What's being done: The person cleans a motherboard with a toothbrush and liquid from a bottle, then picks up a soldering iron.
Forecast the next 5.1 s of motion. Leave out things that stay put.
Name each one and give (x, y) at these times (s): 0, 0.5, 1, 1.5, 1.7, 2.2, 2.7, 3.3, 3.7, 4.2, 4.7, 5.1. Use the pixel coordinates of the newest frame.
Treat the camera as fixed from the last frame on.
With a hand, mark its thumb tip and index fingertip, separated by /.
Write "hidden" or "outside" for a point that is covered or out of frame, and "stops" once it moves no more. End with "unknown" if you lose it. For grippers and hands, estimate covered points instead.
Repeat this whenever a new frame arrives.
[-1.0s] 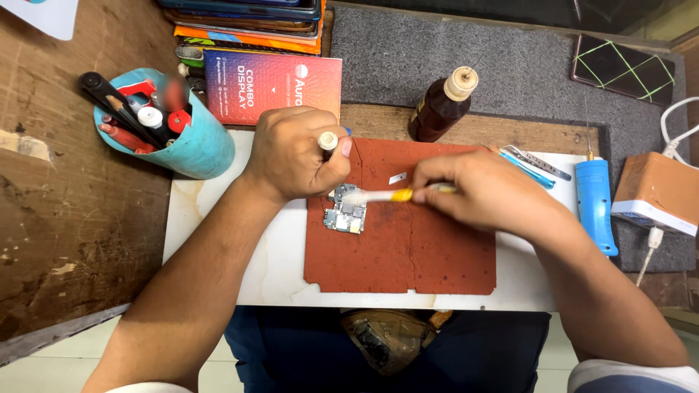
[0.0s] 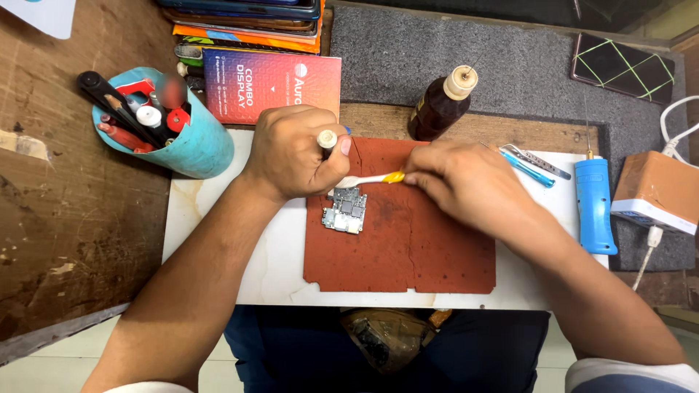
yellow and white toothbrush: (400, 177) (393, 184) (398, 184) (389, 200) (381, 203) (387, 206) (384, 203) (401, 203) (395, 201) (401, 174) (408, 168) (410, 169)
small phone motherboard: (346, 211) (346, 210) (313, 203) (353, 199) (353, 199) (351, 200) (350, 200) (350, 200) (349, 200) (346, 208) (341, 221) (346, 220)
slim dark tool with white cap: (327, 146) (326, 147) (322, 144) (341, 148) (345, 155) (336, 151) (338, 153) (337, 153) (339, 153) (325, 145) (344, 167) (367, 172)
left hand: (345, 142)/(328, 150) (345, 143)/(326, 152) (346, 138)/(332, 146) (382, 164)/(339, 153) (384, 165)/(340, 159) (375, 157)/(331, 158) (377, 159)/(331, 161) (376, 159)/(329, 160) (378, 159)/(332, 160) (363, 145)/(330, 153) (386, 190)/(343, 166) (391, 189)/(365, 171)
right hand: (411, 180)/(413, 172) (405, 187)/(409, 180) (426, 202)/(401, 182) (416, 224)/(392, 189) (403, 230)/(376, 202) (413, 235)/(377, 200) (405, 227)/(374, 196) (434, 223)/(396, 199) (420, 220)/(384, 195) (430, 196)/(404, 170) (426, 187)/(426, 164) (428, 172)/(434, 169)

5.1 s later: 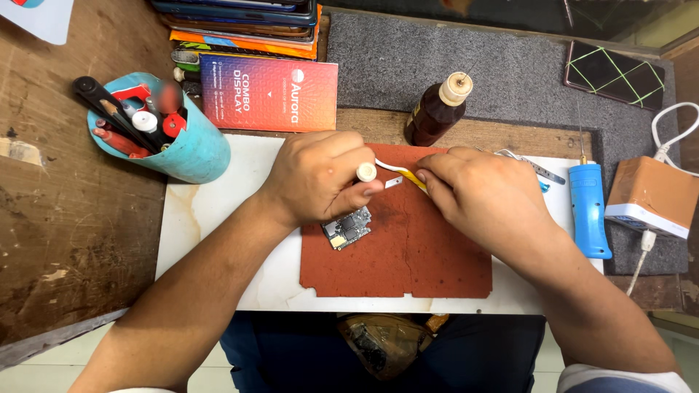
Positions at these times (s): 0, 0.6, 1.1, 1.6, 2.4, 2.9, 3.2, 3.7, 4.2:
blue soldering iron: (588, 210) (588, 210) (588, 210) (607, 212) (512, 235) (540, 181) (551, 157) (540, 160) (531, 161)
slim dark tool with white cap: (364, 176) (371, 176) (378, 177) (370, 177) (349, 163) (346, 160) (347, 160) (349, 161) (356, 168)
left hand: (388, 192)/(362, 174) (383, 187)/(392, 147) (391, 193)/(377, 151) (387, 188)/(362, 173) (367, 164)/(341, 162) (365, 159)/(337, 162) (365, 161)/(336, 166) (367, 162)/(337, 166) (376, 170)/(340, 171)
right hand: (424, 176)/(430, 172) (543, 144)/(547, 122) (571, 217)/(605, 188) (588, 211)/(626, 182) (513, 203)/(478, 210) (529, 206)/(492, 165) (539, 183)/(493, 168) (508, 184)/(485, 160) (497, 183)/(479, 162)

